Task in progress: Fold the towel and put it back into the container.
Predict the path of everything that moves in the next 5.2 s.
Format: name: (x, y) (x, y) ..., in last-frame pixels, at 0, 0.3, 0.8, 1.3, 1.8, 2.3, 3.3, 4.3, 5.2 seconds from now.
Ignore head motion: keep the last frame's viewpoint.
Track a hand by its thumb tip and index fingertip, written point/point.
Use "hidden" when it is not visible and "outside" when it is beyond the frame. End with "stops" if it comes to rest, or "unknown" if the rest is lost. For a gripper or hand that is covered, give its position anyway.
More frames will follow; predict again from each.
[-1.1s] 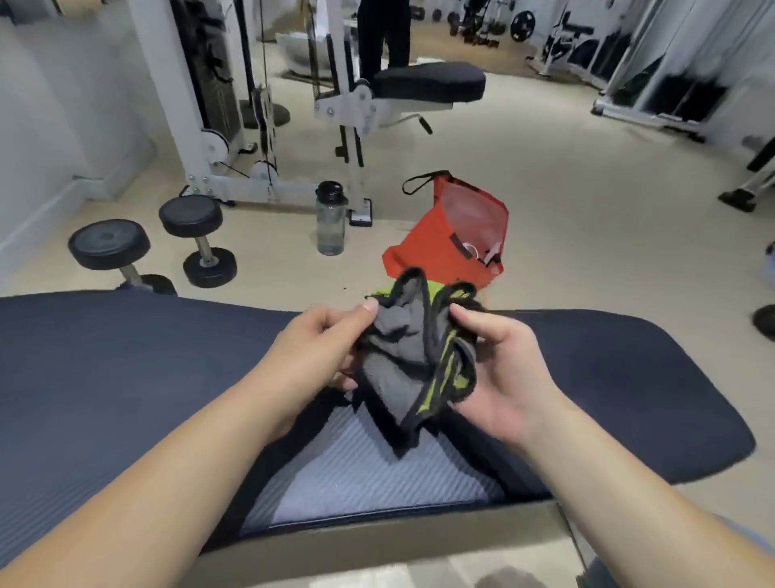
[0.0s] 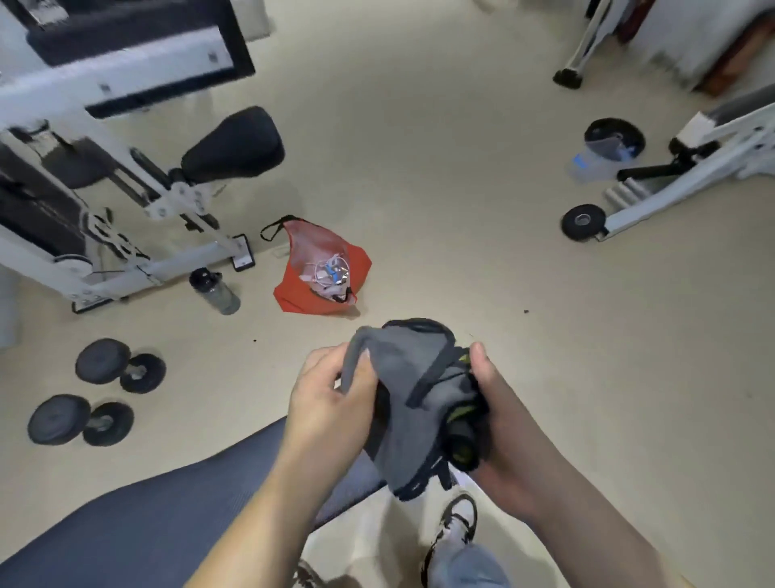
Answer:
gray towel with green underside and black trim: (414, 398) (590, 401) (758, 422) outside outside outside outside outside (613, 133)
left hand: (372, 353)/(391, 369) (544, 327)/(551, 356) outside outside outside (760, 45)/(758, 43) outside outside (611, 131)/(613, 132)
right hand: (474, 346)/(416, 359) (727, 383)/(573, 391) outside outside outside outside outside outside (621, 133)/(623, 132)

